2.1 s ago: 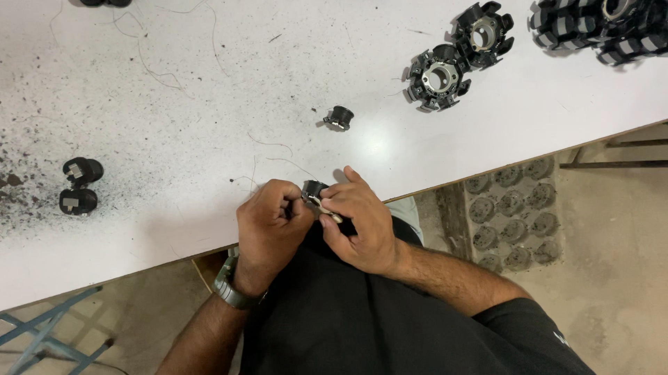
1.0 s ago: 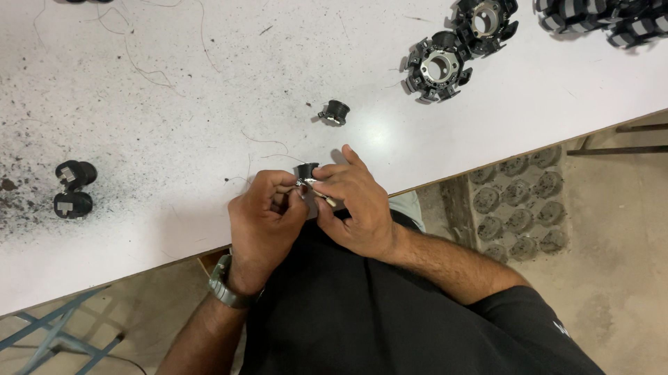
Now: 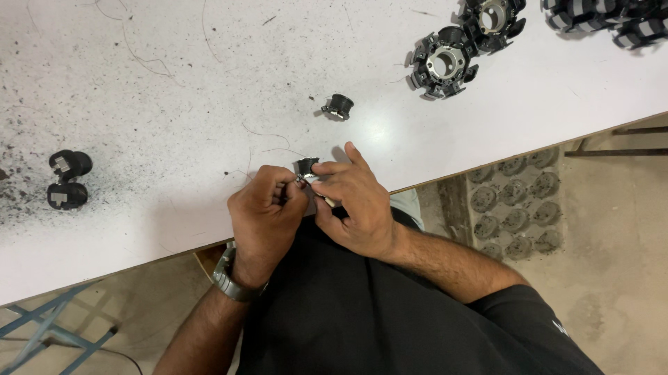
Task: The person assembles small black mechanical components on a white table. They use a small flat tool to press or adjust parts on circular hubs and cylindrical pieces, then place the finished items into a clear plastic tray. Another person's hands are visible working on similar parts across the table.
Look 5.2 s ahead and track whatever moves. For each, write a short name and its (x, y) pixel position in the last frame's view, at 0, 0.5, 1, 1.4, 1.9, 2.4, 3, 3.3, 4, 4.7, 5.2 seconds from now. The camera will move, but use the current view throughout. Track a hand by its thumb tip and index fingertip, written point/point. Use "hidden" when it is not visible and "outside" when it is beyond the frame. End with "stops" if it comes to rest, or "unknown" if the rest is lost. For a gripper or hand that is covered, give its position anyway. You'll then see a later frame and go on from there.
small black coil bobbin: (307, 168) (306, 168) (306, 168) (306, 168) (305, 168) (305, 168) (306, 169) (306, 169) (316, 141) outside outside
small flat blade tool: (325, 198) (323, 198) (326, 196) (323, 196) (325, 190) (323, 193) (322, 190) (323, 191) (332, 157) (400, 130) (317, 168)
left hand: (294, 179)/(292, 180) (294, 180)/(290, 181) (293, 180)/(290, 181) (292, 180)/(290, 181) (296, 181)/(291, 183) (295, 180)/(290, 183) (294, 182)/(289, 185) (296, 182)/(289, 185) (287, 178)/(282, 162) (378, 58)/outside (107, 213)/(42, 195)
right hand: (317, 198)/(316, 187) (316, 197)/(315, 186) (321, 198)/(319, 188) (317, 195)/(315, 187) (322, 196)/(318, 183) (319, 197)/(314, 187) (323, 193)/(313, 183) (320, 194)/(313, 184) (335, 169)/(318, 159) (396, 142)/(414, 122) (319, 179)/(327, 171)

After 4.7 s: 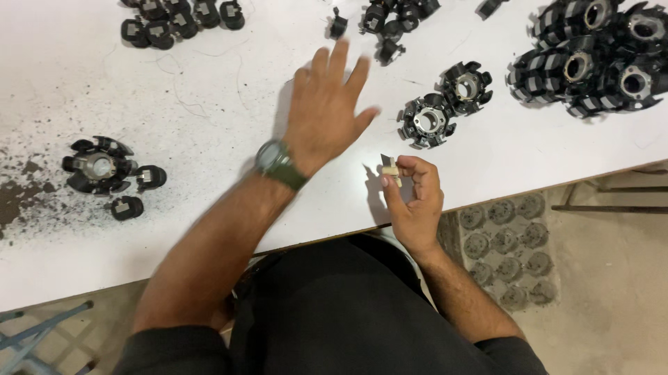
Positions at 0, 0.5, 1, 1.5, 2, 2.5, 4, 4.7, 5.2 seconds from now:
small flat blade tool: (389, 169) (321, 194) (338, 187) (326, 192) (320, 230) (317, 230) (306, 225) (318, 195) (315, 197)
small black coil bobbin: (127, 208) (127, 208) (281, 208) (309, 209) (305, 211) (301, 210) (298, 210) (305, 213) (303, 218)
left hand: (373, 114)/(361, 60) (144, 221)/(98, 201) (287, 220)/(282, 195) (293, 221)/(296, 212) (296, 226)/(292, 221) (294, 225)/(291, 222) (289, 224)/(282, 217) stops
right hand: (386, 178)/(401, 163) (322, 203)/(328, 197) (337, 207)/(334, 196) (309, 224)/(318, 201) (317, 234)/(316, 227) (312, 232)/(310, 226) (313, 235)/(305, 232) (307, 227)/(311, 204) (308, 231)/(310, 208)

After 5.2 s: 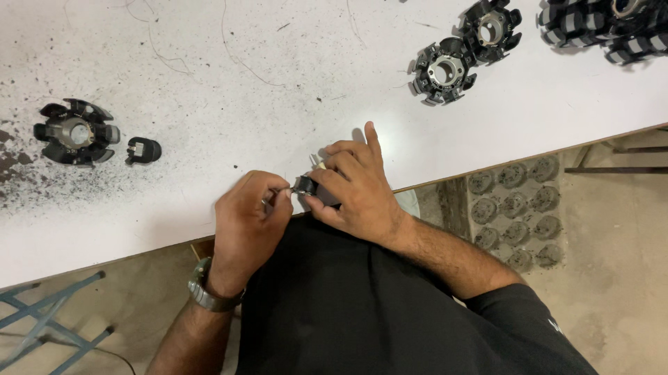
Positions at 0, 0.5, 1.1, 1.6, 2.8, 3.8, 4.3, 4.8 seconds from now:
small flat blade tool: (317, 162) (319, 210) (328, 193) (340, 152) (312, 144) (325, 197) (323, 196) (323, 174)
small black coil bobbin: (305, 185) (312, 186) (324, 165) (393, 51) stops
small black coil bobbin: (144, 151) (144, 151) (144, 151) (158, 143) (310, 174) (307, 172) stops
left hand: (286, 189)/(284, 186) (293, 197)/(287, 197) (293, 194)/(283, 186) (173, 139)/(153, 145) (299, 191)/(293, 181) (299, 188)/(298, 187) (294, 184)/(291, 182) (291, 189)/(289, 182)
right hand: (310, 200)/(312, 175) (315, 212)/(313, 205) (322, 187)/(320, 182) (345, 167)/(336, 165) (319, 187)/(307, 158) (317, 196)/(316, 188) (316, 197)/(314, 189) (313, 195)/(305, 191)

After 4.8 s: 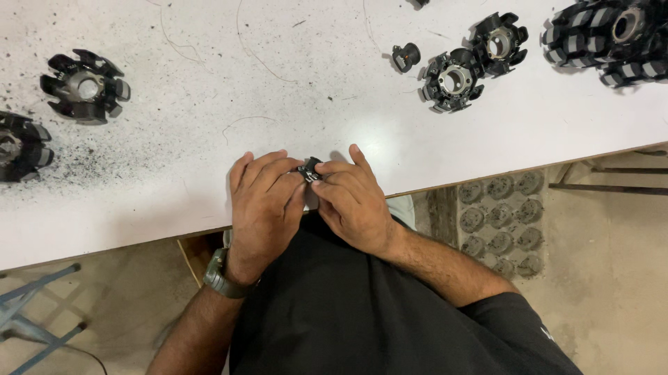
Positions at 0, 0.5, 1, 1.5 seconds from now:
small flat blade tool: (336, 172) (338, 148) stops
small black coil bobbin: (311, 170) (322, 169) stops
left hand: (301, 186)/(301, 178) (307, 170)/(305, 162) (306, 179)/(304, 177) (301, 185)/(302, 171)
right hand: (323, 193)/(317, 189) (322, 188)/(330, 157) (320, 184)/(330, 160) (317, 190)/(328, 164)

